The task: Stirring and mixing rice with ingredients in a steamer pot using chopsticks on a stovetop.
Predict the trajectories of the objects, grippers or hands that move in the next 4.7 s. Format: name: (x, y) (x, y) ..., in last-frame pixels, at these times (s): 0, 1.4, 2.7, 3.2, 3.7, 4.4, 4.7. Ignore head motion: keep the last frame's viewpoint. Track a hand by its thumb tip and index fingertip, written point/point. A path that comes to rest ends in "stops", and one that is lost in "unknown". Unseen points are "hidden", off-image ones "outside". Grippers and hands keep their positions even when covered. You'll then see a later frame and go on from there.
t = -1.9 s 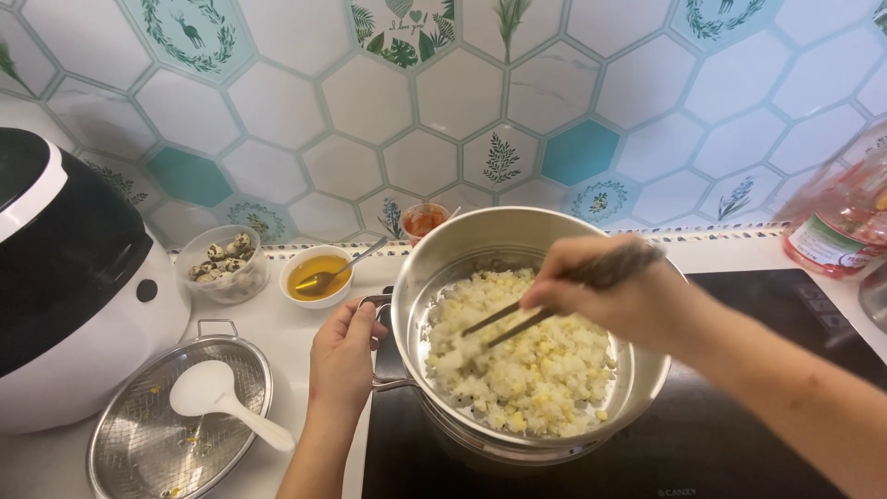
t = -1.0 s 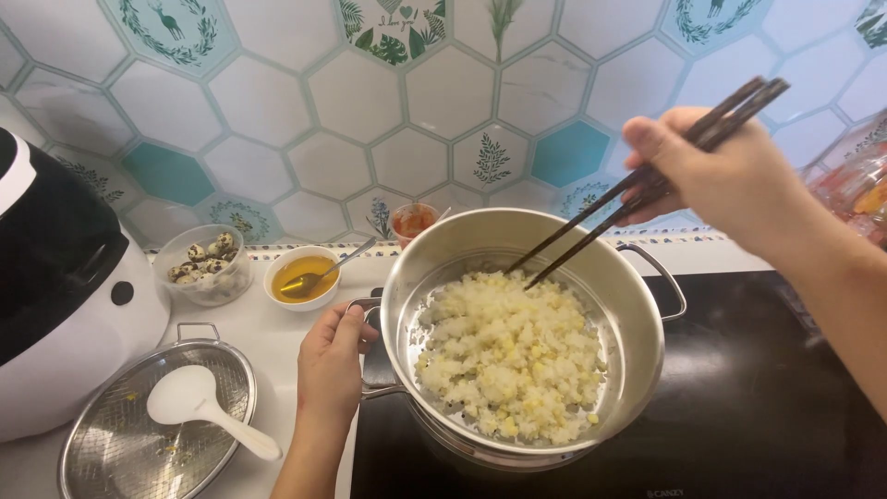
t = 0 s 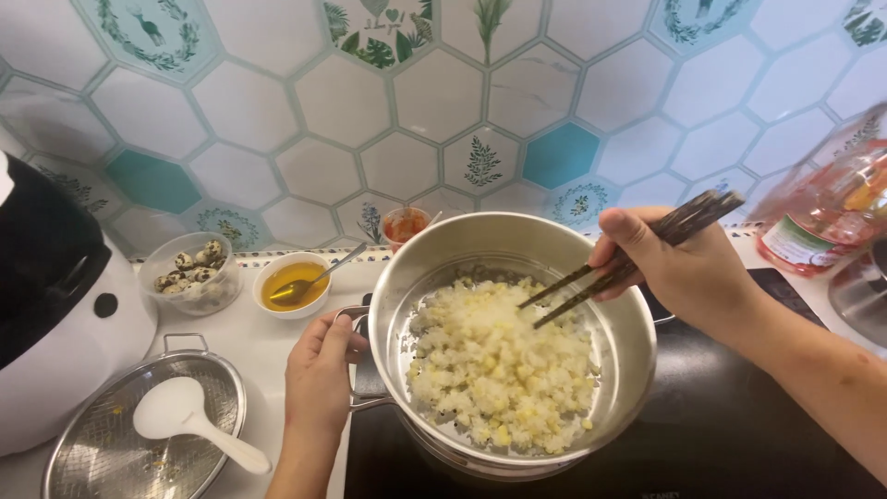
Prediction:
pair of dark wooden chopsticks: (632, 255) (607, 299) (575, 305) (551, 294) (595, 263) (628, 262) (594, 317)
right hand: (616, 214)/(603, 257) (584, 274)/(573, 295) (545, 332)/(566, 325) (513, 303)/(531, 312) (573, 232)/(578, 262) (613, 234)/(608, 249) (563, 316)/(566, 323)

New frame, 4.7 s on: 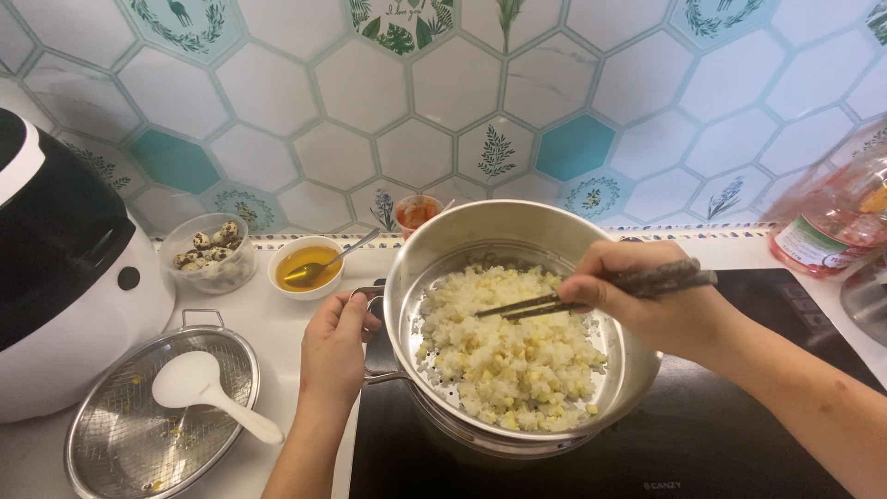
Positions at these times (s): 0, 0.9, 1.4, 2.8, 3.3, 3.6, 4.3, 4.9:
pair of dark wooden chopsticks: (599, 294) (665, 237) (638, 236) (609, 222) (693, 214) (608, 293) (706, 186) (670, 205)
right hand: (569, 292)/(571, 299) (648, 201)/(641, 235) (621, 198)/(611, 221) (584, 187)/(583, 214) (662, 191)/(661, 205) (573, 306)/(574, 302) (694, 134)/(678, 179) (647, 166)/(636, 199)

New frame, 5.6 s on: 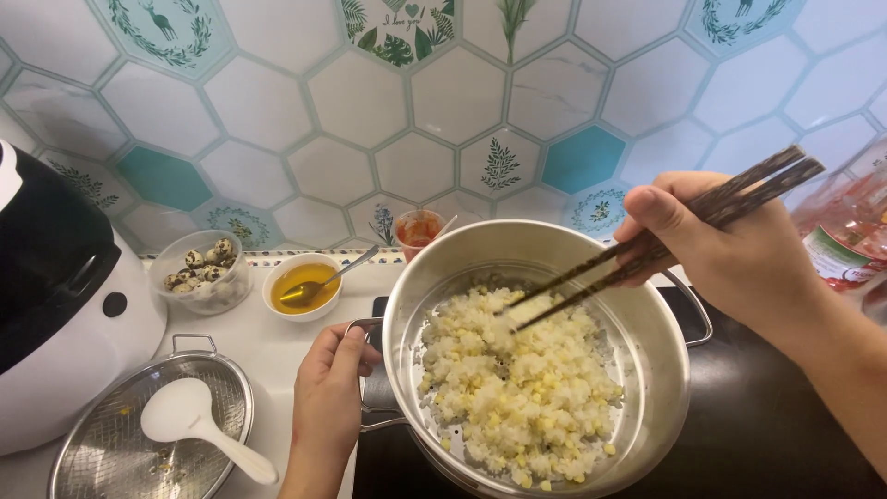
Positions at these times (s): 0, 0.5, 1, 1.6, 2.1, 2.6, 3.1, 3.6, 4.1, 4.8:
pair of dark wooden chopsticks: (657, 241) (669, 266) (625, 302) (712, 306) (693, 326) (713, 274) (607, 263) (703, 268) (714, 275) (742, 276)
right hand: (637, 205)/(625, 240) (648, 230)/(632, 254) (612, 261)/(598, 290) (684, 270)/(664, 288) (653, 298)/(644, 311) (707, 233)/(677, 253) (597, 233)/(583, 246) (665, 237)/(650, 257) (688, 245)/(672, 272) (712, 214)/(688, 262)

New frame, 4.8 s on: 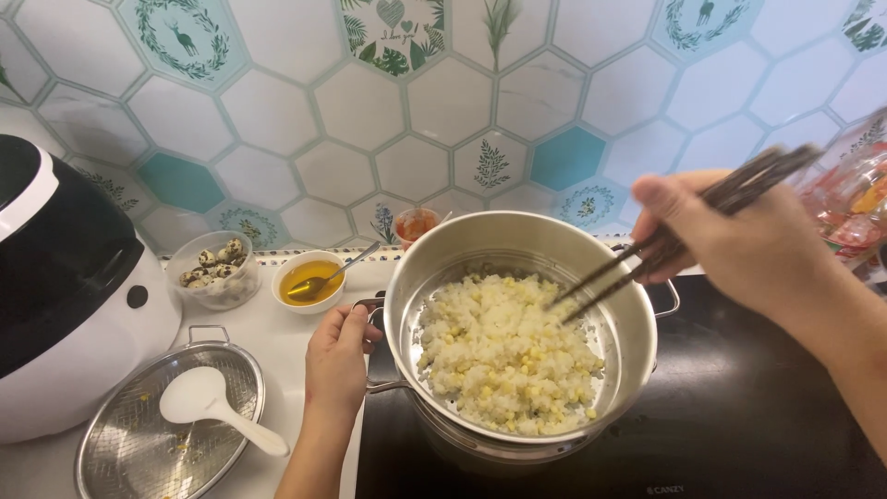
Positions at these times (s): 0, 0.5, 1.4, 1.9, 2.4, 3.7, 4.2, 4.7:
pair of dark wooden chopsticks: (679, 233) (658, 232) (589, 316) (595, 359) (616, 262) (565, 258) (584, 258) (569, 252)
right hand: (651, 182)/(638, 226) (623, 198)/(613, 232) (554, 321)/(559, 329) (563, 366)/(562, 368) (604, 229)/(592, 258) (546, 247)/(540, 257) (563, 222)/(560, 256) (543, 232)/(543, 257)

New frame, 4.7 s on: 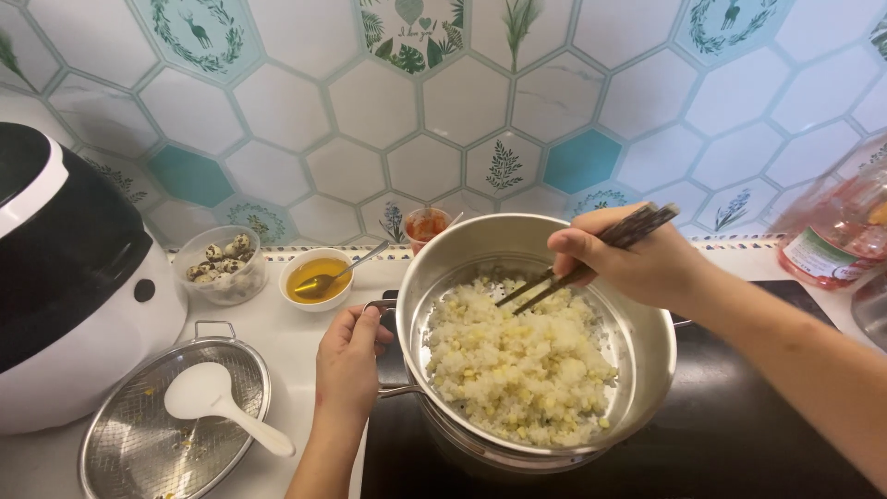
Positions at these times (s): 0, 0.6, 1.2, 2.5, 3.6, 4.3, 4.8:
pair of dark wooden chopsticks: (586, 259) (642, 222) (653, 267) (665, 257) (645, 267) (689, 239) (639, 237)
right hand: (560, 238)/(558, 264) (621, 182)/(612, 219) (620, 232)/(628, 269) (649, 224)/(636, 256) (612, 259)/(615, 274) (694, 190)/(671, 230) (631, 198)/(615, 232)

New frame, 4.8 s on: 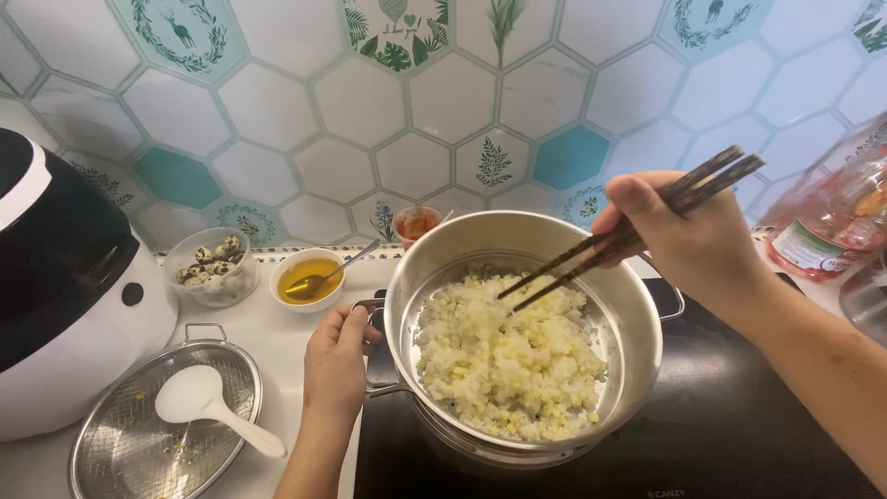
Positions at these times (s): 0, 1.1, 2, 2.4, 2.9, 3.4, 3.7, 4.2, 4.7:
pair of dark wooden chopsticks: (628, 230) (634, 260) (524, 302) (661, 217) (633, 247) (633, 274) (630, 252) (640, 230) (641, 253)
right hand: (619, 191)/(604, 225) (616, 238)/(610, 259) (503, 289)/(505, 302) (638, 189)/(630, 218) (618, 215)/(606, 245) (615, 245)/(605, 277) (622, 219)/(614, 243) (613, 206)/(608, 215) (599, 247)/(601, 266)

